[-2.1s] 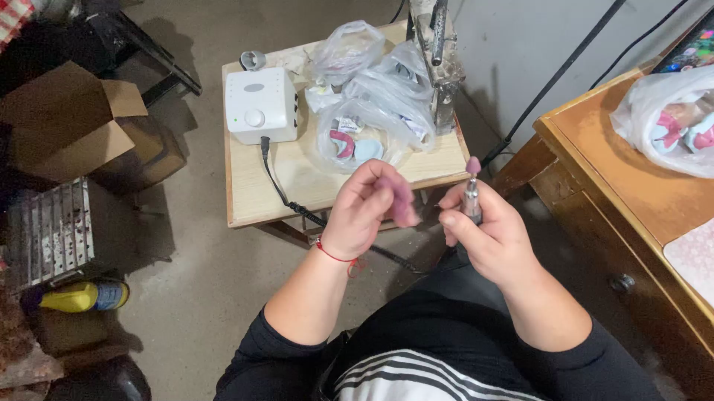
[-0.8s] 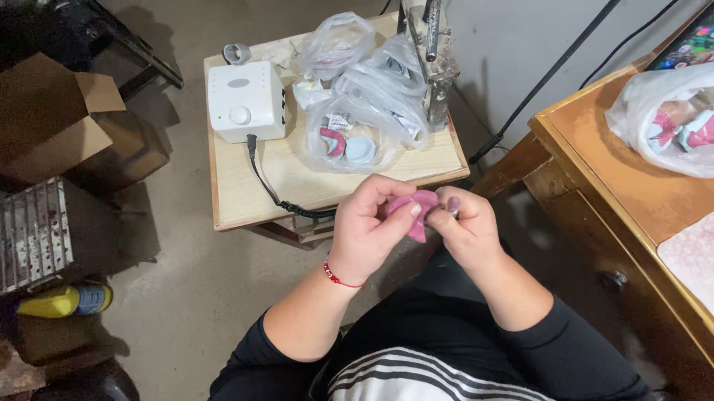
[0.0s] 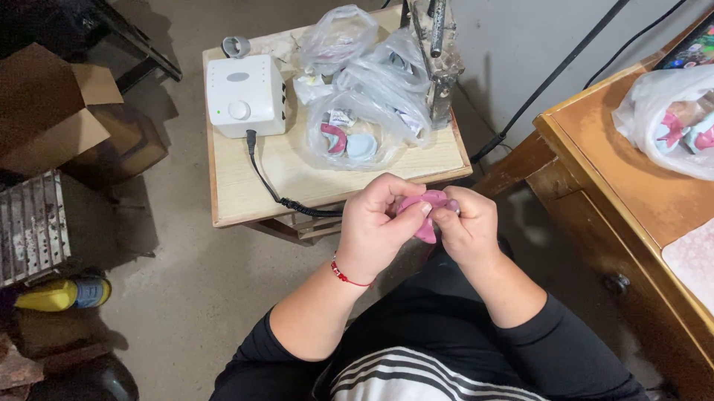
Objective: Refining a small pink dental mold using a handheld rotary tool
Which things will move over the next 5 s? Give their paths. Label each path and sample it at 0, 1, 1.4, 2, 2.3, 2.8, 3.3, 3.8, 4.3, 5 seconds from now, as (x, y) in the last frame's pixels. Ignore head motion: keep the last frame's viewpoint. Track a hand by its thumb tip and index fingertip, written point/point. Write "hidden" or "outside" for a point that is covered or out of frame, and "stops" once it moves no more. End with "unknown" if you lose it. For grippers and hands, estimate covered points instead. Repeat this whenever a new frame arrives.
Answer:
pink dental mold: (423, 214) (424, 215) (428, 214) (426, 219) (428, 220) (430, 203) (430, 205) (432, 211) (436, 222) (434, 210)
corded handheld rotary tool: (454, 212) (447, 208) (448, 216) (452, 210) (449, 210) (455, 229) (454, 220) (454, 222) (461, 211) (463, 222)
left hand: (430, 209)/(428, 192) (423, 209)/(425, 196) (428, 201)/(419, 190) (429, 210)/(426, 198) (427, 209)/(426, 197) (426, 192)/(420, 182) (430, 193)/(426, 183) (433, 199)/(431, 190) (437, 214)/(442, 205) (439, 205)/(435, 182)
right hand: (436, 206)/(446, 223) (433, 204)/(441, 224) (431, 201)/(431, 230) (435, 225)/(445, 221) (435, 226)/(438, 222) (428, 244)/(450, 232) (428, 233)/(455, 228) (431, 244)/(452, 229) (433, 259)/(450, 216) (430, 233)/(451, 227)

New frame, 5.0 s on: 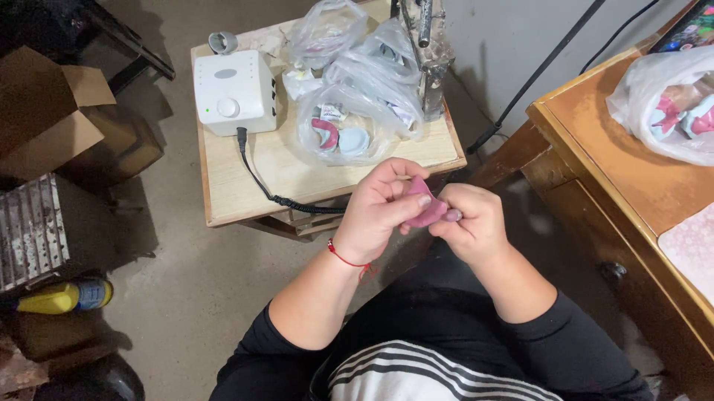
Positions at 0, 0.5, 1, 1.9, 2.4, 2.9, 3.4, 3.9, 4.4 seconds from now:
pink dental mold: (425, 204) (428, 210) (415, 212) (415, 209) (418, 210) (417, 210) (413, 220) (412, 222) (406, 208)
corded handheld rotary tool: (455, 215) (460, 203) (446, 220) (445, 220) (444, 221) (443, 215) (440, 215) (443, 213) (449, 215)
left hand: (430, 198)/(426, 175) (432, 210)/(430, 193) (424, 208)/(427, 193) (421, 205)/(425, 193) (424, 209)/(427, 197) (422, 210)/(427, 199) (418, 220)/(424, 208) (415, 223)/(422, 211) (420, 210)/(417, 201)
right hand: (422, 227)/(444, 220) (439, 211)/(449, 214) (417, 231)/(441, 226) (414, 223)/(439, 230) (416, 230)/(431, 229) (413, 231)/(438, 226) (408, 241)/(438, 227) (404, 242)/(443, 222) (410, 234)/(446, 224)

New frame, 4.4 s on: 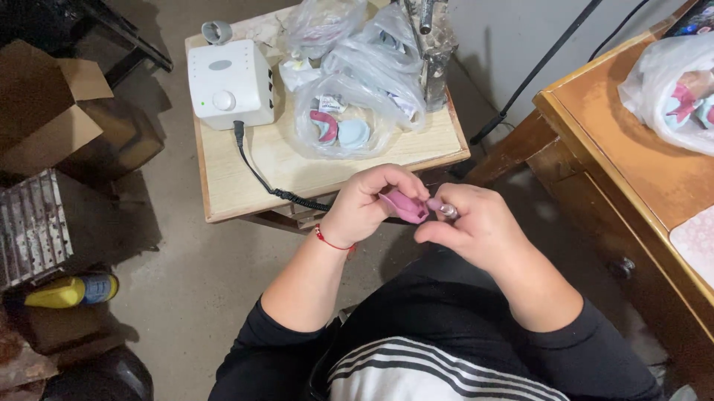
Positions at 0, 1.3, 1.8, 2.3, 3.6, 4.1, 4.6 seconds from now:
pink dental mold: (405, 205) (394, 197) (398, 204) (407, 220) (417, 216) stops
left hand: (420, 207)/(417, 197) (401, 184)/(400, 185) (406, 192)/(406, 196) (405, 198)/(423, 214) (433, 219)/(436, 216) (428, 217)/(432, 217) (424, 210)/(429, 209)
right hand: (409, 231)/(447, 220) (420, 216)/(462, 221) (418, 222)/(459, 226) (413, 242)/(458, 229) (419, 241)/(474, 218) stops

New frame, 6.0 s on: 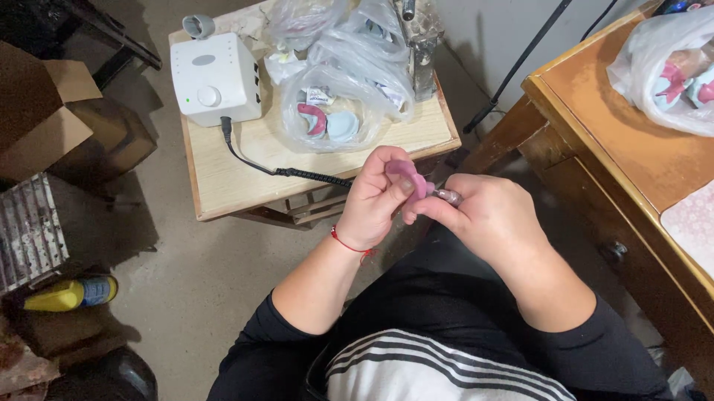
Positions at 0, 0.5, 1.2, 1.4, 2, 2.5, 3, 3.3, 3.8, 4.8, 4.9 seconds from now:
pink dental mold: (408, 179) (411, 186) (412, 196) (412, 194) (412, 192) (412, 192) (413, 193) (412, 195) (414, 202) (424, 191) (423, 191)
corded handheld rotary tool: (452, 197) (454, 196) (447, 196) (449, 193) (440, 204) (438, 205) (440, 207) (443, 207) (438, 207) (450, 213) (450, 210)
left hand: (411, 179)/(405, 163) (412, 185)/(411, 171) (416, 199)/(418, 180) (418, 198)/(421, 171) (415, 184)/(409, 165) (412, 183)/(406, 165) (414, 184)/(407, 167) (415, 190)/(410, 171) (420, 203)/(418, 179) (423, 184)/(414, 165) (424, 184)/(417, 164)
right hand: (418, 201)/(457, 209) (416, 212)/(459, 212) (408, 230)/(450, 212) (408, 223)/(451, 212) (414, 220)/(431, 209) (412, 222)/(428, 214) (413, 215)/(432, 220) (414, 216)/(437, 213) (409, 228)/(433, 229) (417, 224)/(443, 214) (417, 225)/(445, 215)

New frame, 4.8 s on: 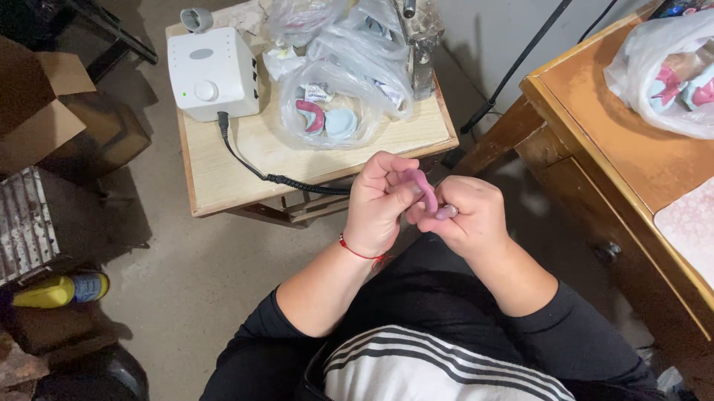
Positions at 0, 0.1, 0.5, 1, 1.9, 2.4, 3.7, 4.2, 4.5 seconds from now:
pink dental mold: (423, 189) (423, 190) (421, 192) (419, 199) (417, 189) (421, 190) (411, 187) (412, 205) (416, 202)
corded handheld rotary tool: (448, 212) (449, 208) (443, 201) (448, 204) (448, 208) (451, 196) (470, 212) (440, 212) (445, 206)
left hand: (423, 183)/(414, 164) (423, 182)/(416, 162) (421, 185)/(417, 165) (424, 195)/(423, 171) (415, 185)/(407, 169) (419, 189)/(410, 173) (424, 212)/(423, 157) (412, 198)/(432, 180) (408, 195)/(433, 177)
right hand: (416, 222)/(441, 213) (416, 223)/(444, 213) (409, 226)/(440, 213) (410, 225)/(447, 208) (413, 209)/(445, 209) (420, 206)/(450, 207) (429, 206)/(434, 184) (416, 217)/(455, 218) (425, 212)/(460, 215)

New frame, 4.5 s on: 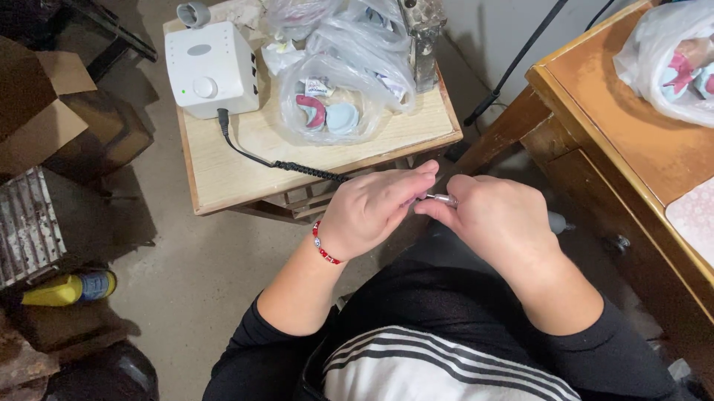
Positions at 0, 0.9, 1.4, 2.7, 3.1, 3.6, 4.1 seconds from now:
pink dental mold: (419, 197) (411, 189) (415, 187) (416, 177) (415, 179) (420, 179) (427, 182)
corded handheld rotary tool: (448, 200) (465, 184) (465, 186) (452, 188) (438, 195) (453, 186) (458, 180)
left hand: (411, 190)/(437, 171) (414, 212)/(410, 164) (421, 217)/(417, 150) (416, 191)/(393, 207) (414, 192)/(396, 205) (413, 193)/(398, 207) (423, 197)/(410, 208)
right hand: (428, 207)/(465, 210) (433, 189)/(469, 191) (434, 192)/(471, 200) (426, 188)/(458, 186) (425, 191)/(448, 191) (426, 187)/(456, 185) (424, 187)/(447, 200)

